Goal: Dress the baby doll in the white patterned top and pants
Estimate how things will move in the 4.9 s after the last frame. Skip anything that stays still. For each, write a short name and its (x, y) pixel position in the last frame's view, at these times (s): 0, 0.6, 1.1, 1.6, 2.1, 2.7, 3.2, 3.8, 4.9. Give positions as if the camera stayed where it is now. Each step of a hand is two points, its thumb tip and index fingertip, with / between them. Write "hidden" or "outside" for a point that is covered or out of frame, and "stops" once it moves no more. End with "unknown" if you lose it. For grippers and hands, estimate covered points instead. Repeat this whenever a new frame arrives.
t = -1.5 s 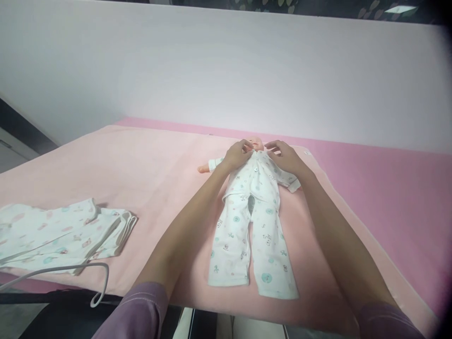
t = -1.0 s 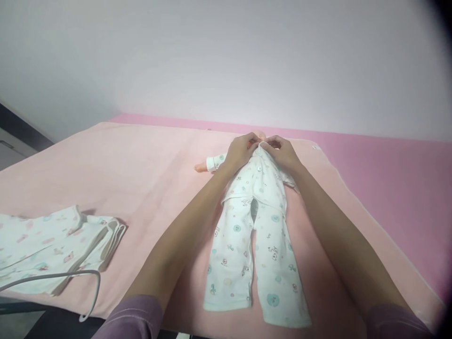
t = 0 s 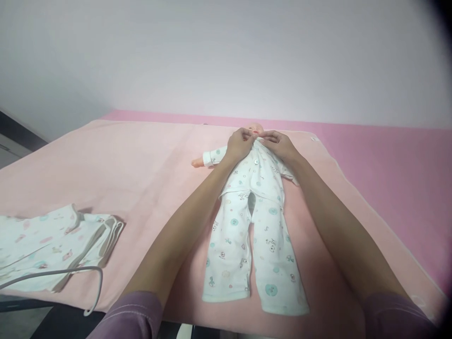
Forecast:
left hand: (256, 135)/(253, 138) (253, 141)/(250, 137) (248, 149)/(240, 145) (224, 197)/(220, 197) (220, 293)/(210, 267) (203, 320)/(203, 311) (262, 309)/(265, 312) (247, 291)/(248, 286) (201, 159)/(206, 152)
right hand: (257, 142)/(260, 137) (256, 142)/(263, 140) (274, 159)/(275, 154) (286, 204)/(280, 198) (258, 305)/(256, 295) (278, 316)/(281, 309) (319, 320)/(311, 305) (326, 302)/(321, 293) (306, 174)/(296, 165)

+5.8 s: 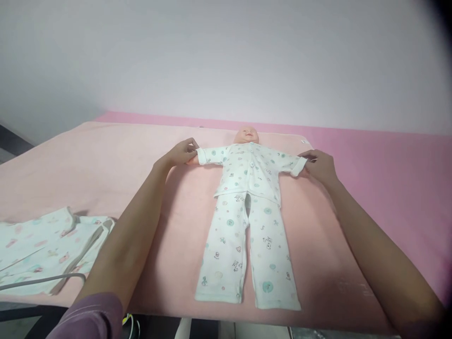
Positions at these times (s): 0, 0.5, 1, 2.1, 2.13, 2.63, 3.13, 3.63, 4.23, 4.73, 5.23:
black smartphone: (204, 331) (204, 331) (204, 331) (204, 331) (204, 331) (204, 331) (204, 331) (204, 331) (204, 331) (204, 331) (218, 313)
left hand: (198, 157)/(199, 152) (216, 164)/(216, 151) (221, 164)/(223, 150) (221, 157)/(225, 148) (221, 157)/(225, 147) (219, 158)/(227, 149) (222, 165)/(228, 149) (226, 164)/(226, 147) (211, 208)/(218, 196) (181, 325)/(188, 316) (205, 295)/(207, 292)
right hand: (303, 165)/(296, 160) (289, 167)/(288, 155) unknown

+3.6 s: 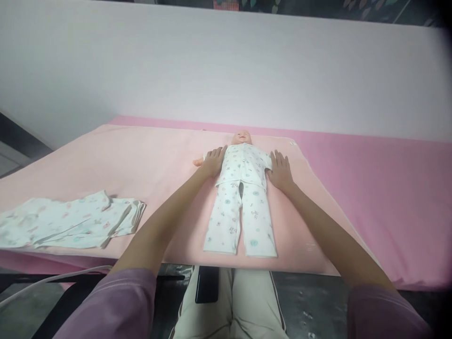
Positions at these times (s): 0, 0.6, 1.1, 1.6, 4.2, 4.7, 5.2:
black smartphone: (207, 283) (207, 283) (207, 283) (218, 276) (230, 274) stops
left hand: (225, 162)/(225, 148) (214, 193)/(219, 186) (190, 284)/(194, 281) (208, 266)/(209, 266) unknown
right hand: (269, 170)/(271, 155) (275, 209)/(268, 201) (225, 289)/(229, 286) (215, 293)/(225, 265) (232, 283)/(233, 257) (233, 284)/(232, 259) (236, 283)/(235, 261)

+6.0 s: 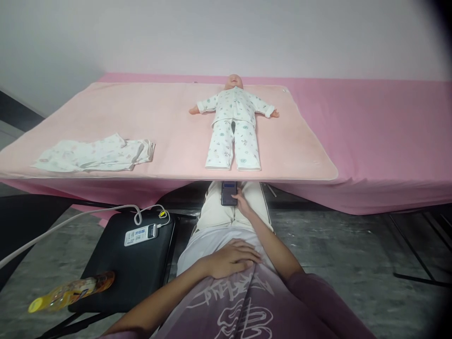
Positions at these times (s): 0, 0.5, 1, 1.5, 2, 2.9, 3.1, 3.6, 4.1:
left hand: (254, 266)/(264, 267) (237, 226)/(235, 230) (244, 231)/(235, 236) (240, 224)/(232, 232) (238, 226)/(233, 236) (243, 243)/(229, 246) (241, 244)/(231, 246) (239, 232)/(239, 233) (242, 236)/(240, 240)

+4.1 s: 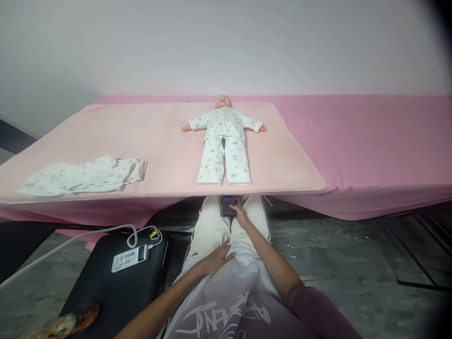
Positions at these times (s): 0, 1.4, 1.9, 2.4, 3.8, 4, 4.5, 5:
black smartphone: (228, 204) (231, 211) (232, 211) (235, 211) (237, 209) stops
left hand: (238, 253)/(237, 258) (235, 230)/(239, 221) (236, 225)/(241, 222) (235, 227)/(238, 224) stops

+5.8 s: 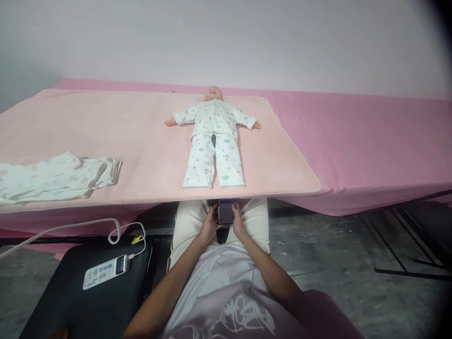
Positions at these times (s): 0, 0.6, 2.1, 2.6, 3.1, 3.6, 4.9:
black smartphone: (226, 211) (217, 213) stops
right hand: (232, 205)/(228, 202) (224, 211)/(221, 208) (220, 218)/(220, 205) (223, 213)/(223, 208) (221, 216)/(221, 208) (218, 218)/(221, 207) (220, 221)/(220, 206)

